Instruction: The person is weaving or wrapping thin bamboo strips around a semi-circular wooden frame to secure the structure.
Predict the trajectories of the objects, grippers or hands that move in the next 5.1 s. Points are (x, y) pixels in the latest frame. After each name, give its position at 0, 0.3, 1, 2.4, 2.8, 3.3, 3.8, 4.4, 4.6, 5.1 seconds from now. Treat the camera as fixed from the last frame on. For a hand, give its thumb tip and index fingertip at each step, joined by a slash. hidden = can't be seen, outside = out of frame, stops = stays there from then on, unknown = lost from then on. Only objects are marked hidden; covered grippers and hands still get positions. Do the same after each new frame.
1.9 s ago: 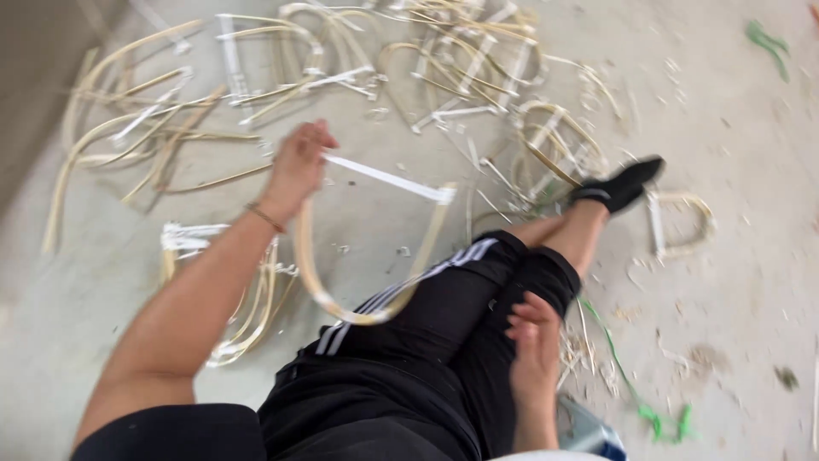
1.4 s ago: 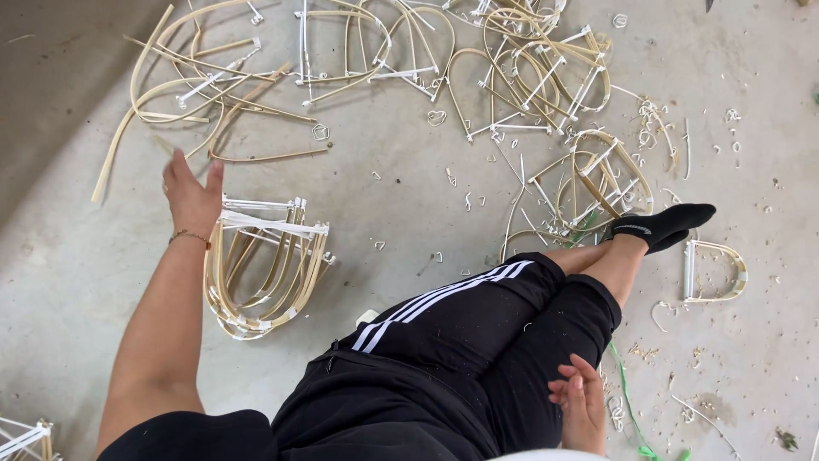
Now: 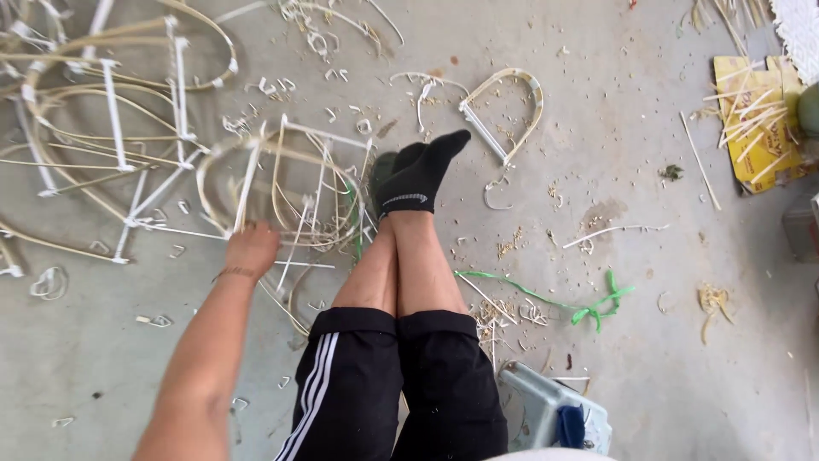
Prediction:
double bamboo arch frame with white bindings: (243, 186) (123, 284) outside outside outside outside outside outside outside outside
left hand: (281, 244)/(274, 240) (127, 267)/(155, 278) outside outside outside outside outside outside outside outside

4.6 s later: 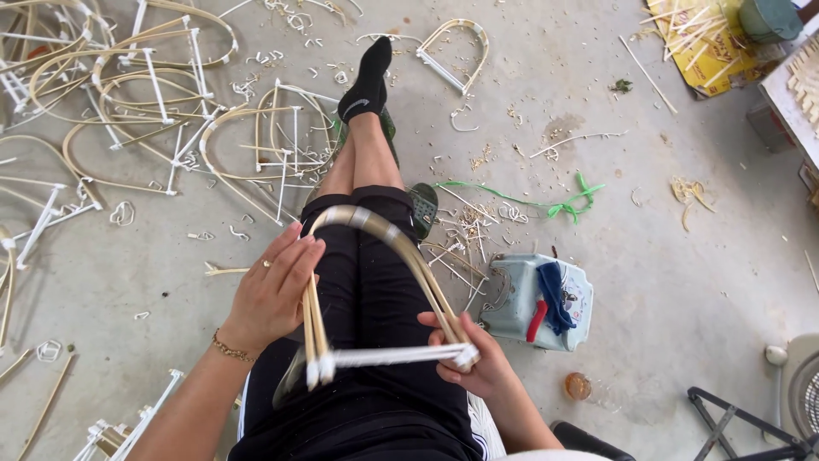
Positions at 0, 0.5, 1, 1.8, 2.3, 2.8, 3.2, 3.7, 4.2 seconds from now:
double bamboo arch frame with white bindings: (380, 292) (280, 258) outside hidden hidden hidden hidden hidden hidden
thin bamboo arch frame with white crossbar: (246, 160) (246, 160) (246, 160) (246, 160) (221, 179) (235, 334) (261, 362) (240, 358) (319, 243)
broken bamboo strip with white crossbar: hidden hidden hidden hidden (273, 183) (295, 283) (344, 348) (497, 326) (442, 332)
left hand: (317, 271)/(320, 243) (193, 274)/(187, 274) outside (283, 251)/(277, 236) (285, 243)/(278, 234) (237, 203)/(247, 208) (370, 319)/(353, 319) (270, 281)/(269, 280) (415, 292)/(430, 248)
right hand: (464, 314)/(424, 318) (425, 290)/(399, 288) (407, 247)/(387, 248) (449, 290)/(441, 307) (445, 294)/(441, 316) (422, 260)/(407, 259) (371, 323)/(369, 316) (583, 293)/(571, 312) (550, 237)/(545, 253)

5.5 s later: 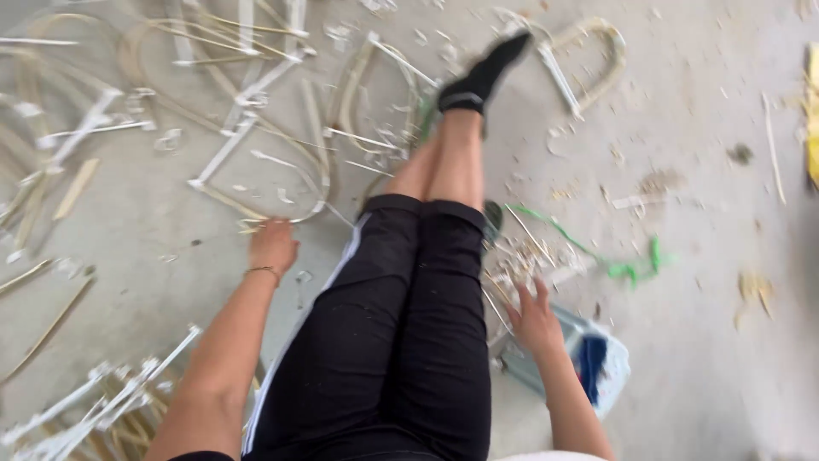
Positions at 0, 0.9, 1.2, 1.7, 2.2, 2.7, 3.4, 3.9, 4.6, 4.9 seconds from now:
thin bamboo arch frame with white crossbar: (262, 164) (355, 198) (408, 217) (447, 281) (463, 300) (450, 297) (437, 325) (451, 287) (427, 292) (446, 300)
green-handled scissors: hidden (484, 348) (472, 358) (562, 353) (481, 411) (454, 407) (450, 396) (456, 401) (446, 410) (451, 397)
loose flat bamboo strip: hidden hidden hidden (458, 260) (475, 264) (452, 268) (442, 291) (465, 217) (429, 210) (461, 219)
right hand: (509, 304)/(517, 286) (468, 367)/(488, 349) (461, 384)/(481, 351) (540, 361)/(562, 348) (504, 393)/(447, 393) (482, 386)/(424, 383) (464, 380)/(433, 392) (490, 378)/(422, 381) (468, 391)/(422, 398) (460, 383)/(435, 397)

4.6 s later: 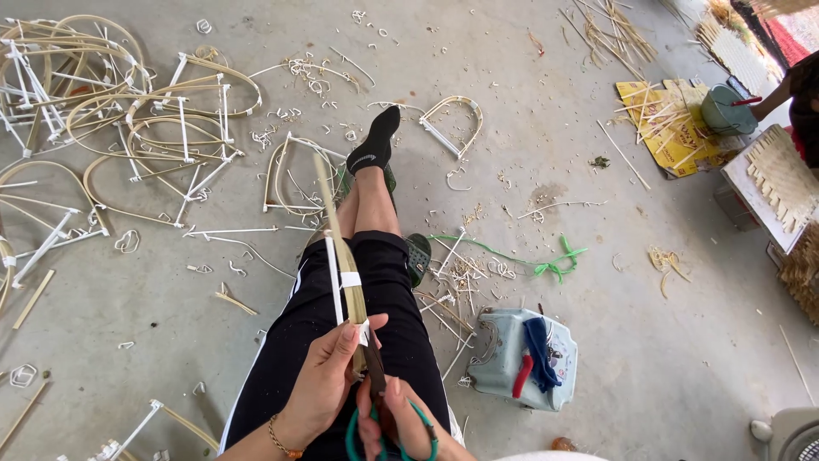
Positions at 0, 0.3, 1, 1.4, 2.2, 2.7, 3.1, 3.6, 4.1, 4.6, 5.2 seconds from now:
thin bamboo arch frame with white crossbar: (349, 305) (360, 297) (360, 282) (364, 269) (370, 255) (383, 301) (480, 259) (397, 288) (231, 271) (207, 282) (207, 282)
bamboo arch frame with white crossbar: (301, 175) (301, 175) (301, 175) (301, 175) (301, 175) (301, 175) (301, 175) (301, 175) (301, 175) (301, 175) (216, 209)
green-handled scissors: (381, 397) (390, 396) (385, 395) (385, 392) (502, 379) hidden hidden hidden hidden hidden hidden
loose flat bamboo strip: (340, 243) (358, 236) (355, 224) (362, 221) (398, 331) (424, 314) (72, 276) hidden hidden hidden hidden
left hand: (351, 327)/(385, 326) (354, 330)/(384, 315) (351, 295)/(392, 289) (367, 324)/(401, 305) (401, 346)/(405, 316) (392, 347)/(392, 348) (112, 309)/(121, 303) (228, 331)/(225, 316) (209, 305)/(206, 294) (298, 262)/(293, 240) (257, 297)/(260, 286)
right hand: (396, 376)/(367, 409) (396, 382)/(382, 414) (413, 367)/(363, 400) (410, 365)/(366, 395) (478, 369)/(483, 368) (456, 309)/(432, 312) (477, 263)/(478, 275) (464, 299)/(464, 317) (423, 318)/(410, 310) (434, 356)/(432, 378) (438, 370)/(437, 396)

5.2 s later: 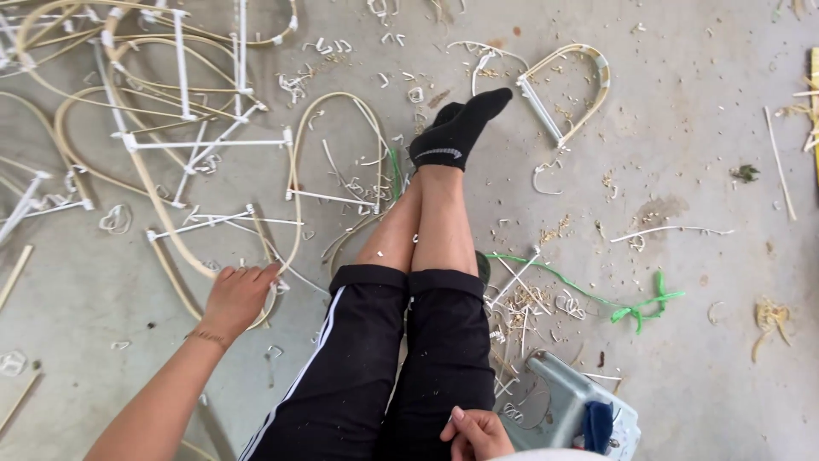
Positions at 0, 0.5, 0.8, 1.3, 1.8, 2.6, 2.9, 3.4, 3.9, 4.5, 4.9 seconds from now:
thin bamboo arch frame with white crossbar: (215, 262) (181, 258) (220, 351) (367, 426) outside (410, 428) (411, 436) (413, 434) (414, 438) (420, 435) (421, 444)
bamboo arch frame with white crossbar: (218, 205) (161, 269) outside outside outside outside outside outside outside outside outside
left hand: (270, 283)/(275, 269) (232, 308)/(229, 299) (218, 300)/(216, 255) (342, 336)/(344, 285) (348, 410)/(348, 369) (339, 380)/(355, 355) (336, 384)/(354, 364) (329, 380)/(356, 366) (340, 391)/(358, 366) (340, 383)/(354, 360) (340, 383)/(355, 361)
right hand: (458, 409)/(451, 439) (443, 388)/(430, 413) (428, 416)/(445, 377) (425, 414)/(414, 385) (515, 316)/(498, 305) (530, 382)/(562, 370) (454, 442)/(472, 413) (462, 434)/(475, 404) (462, 431)/(475, 401) (458, 424)/(464, 391) (456, 427)/(472, 388)

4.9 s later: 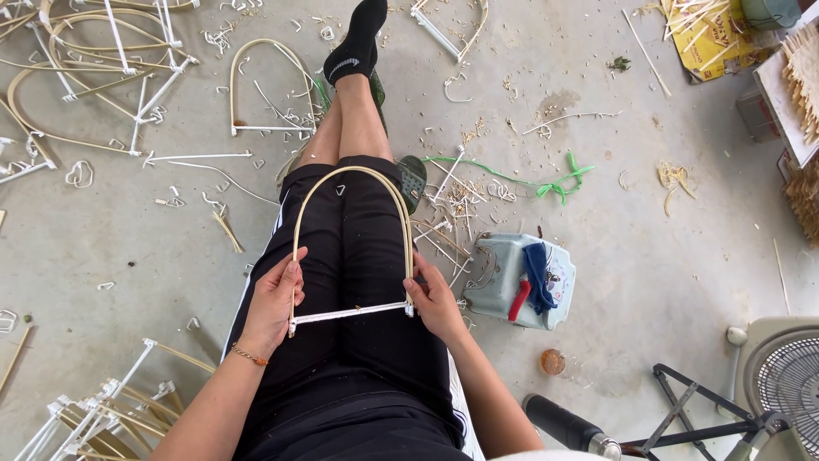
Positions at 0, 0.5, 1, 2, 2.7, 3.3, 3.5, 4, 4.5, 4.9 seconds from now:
thin bamboo arch frame with white crossbar: (352, 247) (351, 248) (350, 249) (354, 288) stops
bamboo arch frame with white crossbar: (352, 243) (351, 244) (350, 245) hidden (310, 269) (393, 247) (383, 245) (363, 251) (333, 299) (340, 294)
blue cloth: (537, 277) (537, 277) (537, 277) (537, 277) (358, 272) (377, 247) (344, 282) (419, 209) (378, 253) (362, 265)
right hand: (406, 282)/(414, 251) (405, 284)/(410, 251) (403, 287)/(408, 252) (488, 275)/(498, 265) (355, 259)/(360, 250) (364, 235)/(367, 225) (340, 269)/(349, 234) (402, 192)/(409, 184) (368, 231)/(369, 233) (361, 237)/(368, 228)

